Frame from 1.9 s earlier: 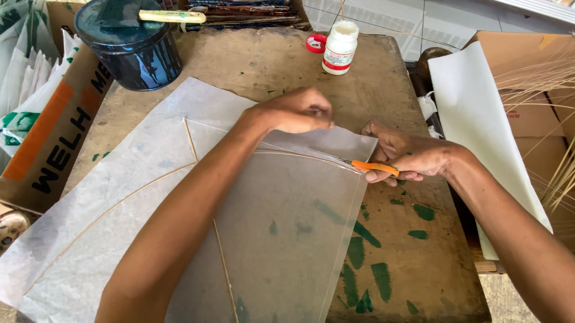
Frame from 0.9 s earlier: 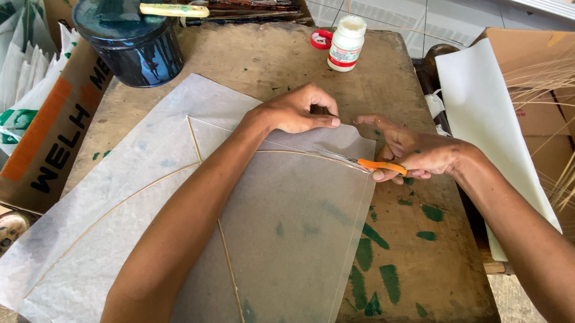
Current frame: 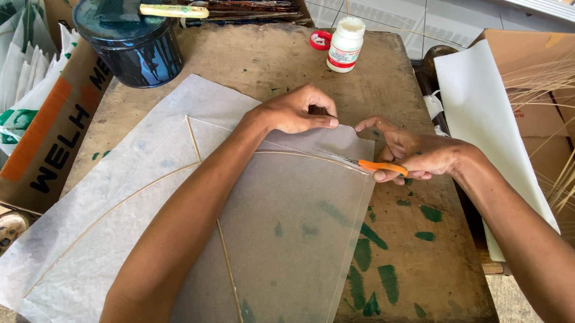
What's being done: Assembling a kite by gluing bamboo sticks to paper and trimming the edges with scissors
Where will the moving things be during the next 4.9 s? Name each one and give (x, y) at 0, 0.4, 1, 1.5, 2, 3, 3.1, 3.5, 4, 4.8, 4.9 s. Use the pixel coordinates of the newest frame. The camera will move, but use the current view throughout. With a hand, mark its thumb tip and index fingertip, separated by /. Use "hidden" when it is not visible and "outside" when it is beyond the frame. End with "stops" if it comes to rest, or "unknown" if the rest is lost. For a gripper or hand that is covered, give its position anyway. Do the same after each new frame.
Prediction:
orange-handled scissors: (365, 164) (362, 163) (359, 163) (359, 163) (356, 162) (353, 162) (354, 161) (349, 160) stops
right hand: (376, 181)/(356, 134) (370, 180)/(355, 133) (366, 178)/(350, 135) (368, 179)/(352, 135) (364, 177)/(349, 134) (362, 179)/(347, 135) (362, 175)/(348, 136) (357, 176)/(343, 134) stops

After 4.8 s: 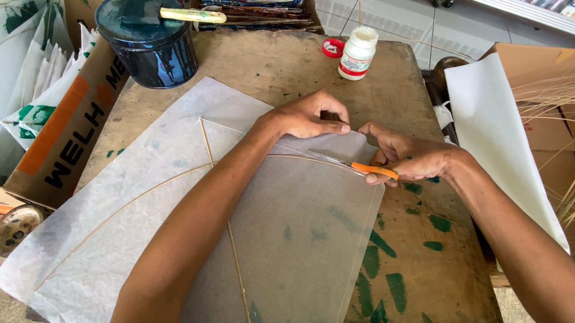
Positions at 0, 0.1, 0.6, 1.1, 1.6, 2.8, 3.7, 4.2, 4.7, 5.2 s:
orange-handled scissors: (358, 167) (357, 167) (355, 165) (353, 165) (351, 165) (346, 163) (344, 161) stops
left hand: (350, 130)/(348, 132) (350, 130)/(348, 132) (351, 130)/(348, 132) (351, 130)/(348, 133) (351, 131)/(348, 132) (350, 130)/(350, 131) (352, 128)/(349, 130) (349, 124)/(339, 128) (321, 107)/(299, 116) (323, 104)/(296, 114)
right hand: (365, 183)/(352, 143) (365, 183)/(351, 143) (361, 180)/(349, 143) (360, 182)/(349, 145) (358, 180)/(348, 144) (351, 178)/(344, 145) (348, 176)/(340, 140) stops

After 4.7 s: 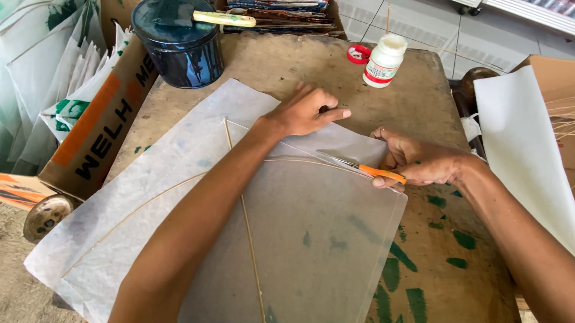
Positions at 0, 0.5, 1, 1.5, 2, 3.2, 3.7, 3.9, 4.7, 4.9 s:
orange-handled scissors: (365, 169) (364, 168) (365, 168) (364, 167) (361, 166) (357, 165) (355, 164) (354, 164) (350, 163) (350, 162)
left hand: (346, 114)/(322, 121) (348, 110)/(320, 120) (358, 124)/(333, 129) stops
right hand: (370, 186)/(362, 148) (370, 187)/(361, 144) (371, 186)/(362, 144) (369, 184)/(358, 145) (368, 184)/(358, 144) (364, 182)/(351, 142) (363, 182)/(353, 137) (362, 182)/(353, 138) (355, 178)/(347, 135) (356, 179)/(348, 131)

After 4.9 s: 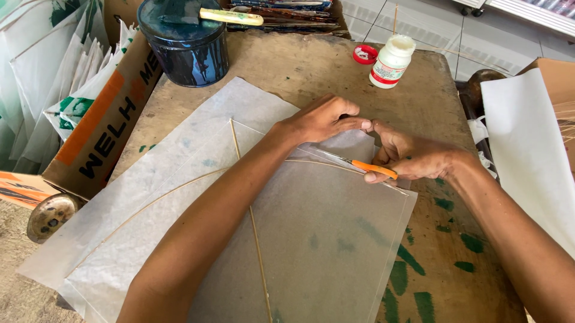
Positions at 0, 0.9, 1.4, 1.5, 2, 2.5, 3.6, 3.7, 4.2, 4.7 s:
orange-handled scissors: (358, 164) (355, 162) (352, 162) (352, 162) (351, 162) (350, 161) (346, 160) stops
left hand: (368, 124)/(341, 128) (367, 125)/(343, 130) (368, 122)/(343, 128) (368, 124)/(343, 128) (366, 124)/(342, 128) (368, 124)/(345, 129) (335, 109)/(309, 118) stops
right hand: (364, 181)/(355, 133) (357, 178)/(349, 133) (359, 178)/(350, 130) (359, 179)/(351, 130) (358, 179)/(350, 131) (352, 176)/(345, 132) (352, 176)/(344, 135) (351, 176)/(342, 135) (351, 176)/(341, 134) (350, 177)/(341, 131)

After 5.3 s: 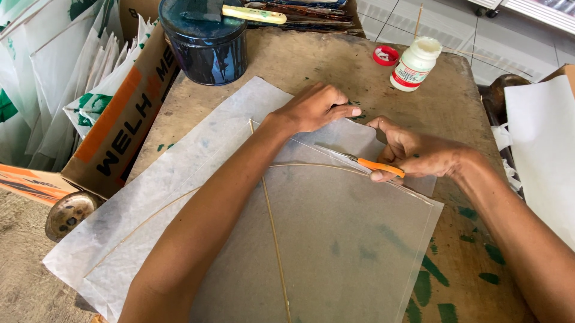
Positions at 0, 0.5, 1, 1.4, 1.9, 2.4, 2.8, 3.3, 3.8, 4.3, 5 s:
orange-handled scissors: (363, 162) (360, 161) (357, 159) (354, 159) (352, 157) (350, 157) (348, 156) (346, 155) (344, 155) (344, 154) (339, 151)
left hand: (357, 111)/(331, 119) (356, 110)/(329, 118) (356, 111)/(330, 119) (357, 110)/(330, 118) (357, 109)/(330, 118) (358, 108)/(330, 118) (357, 108)/(330, 118) (357, 109)/(330, 117) (360, 102)/(329, 114) (322, 91)/(298, 104) (323, 94)/(303, 106)
right hand: (372, 181)/(361, 133) (368, 181)/(356, 133) (366, 179)/(353, 133) (362, 178)/(351, 132) (358, 173)/(347, 132) (358, 175)/(347, 130) (357, 176)/(345, 129) (354, 175)/(341, 127) (352, 173)/(342, 129) (353, 175)/(346, 133) (346, 169)/(337, 120)

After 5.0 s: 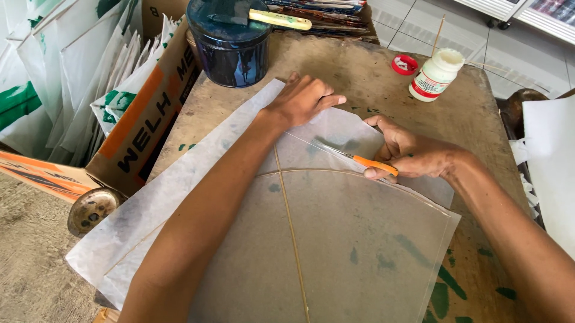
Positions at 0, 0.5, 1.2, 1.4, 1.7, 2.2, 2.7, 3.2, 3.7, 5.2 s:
orange-handled scissors: (358, 159) (357, 158) (353, 157) (352, 157) (352, 156) (349, 155) (348, 155) (346, 153) (344, 152) (337, 148)
right hand: (365, 177)/(356, 127) (367, 177)/(357, 127) (361, 175)/(353, 126) (361, 176)/(353, 127) (359, 173)/(351, 126) (356, 174)/(350, 124) (356, 173)/(350, 123) (353, 171)/(345, 124) (350, 168)/(344, 120) (344, 169)/(338, 118)

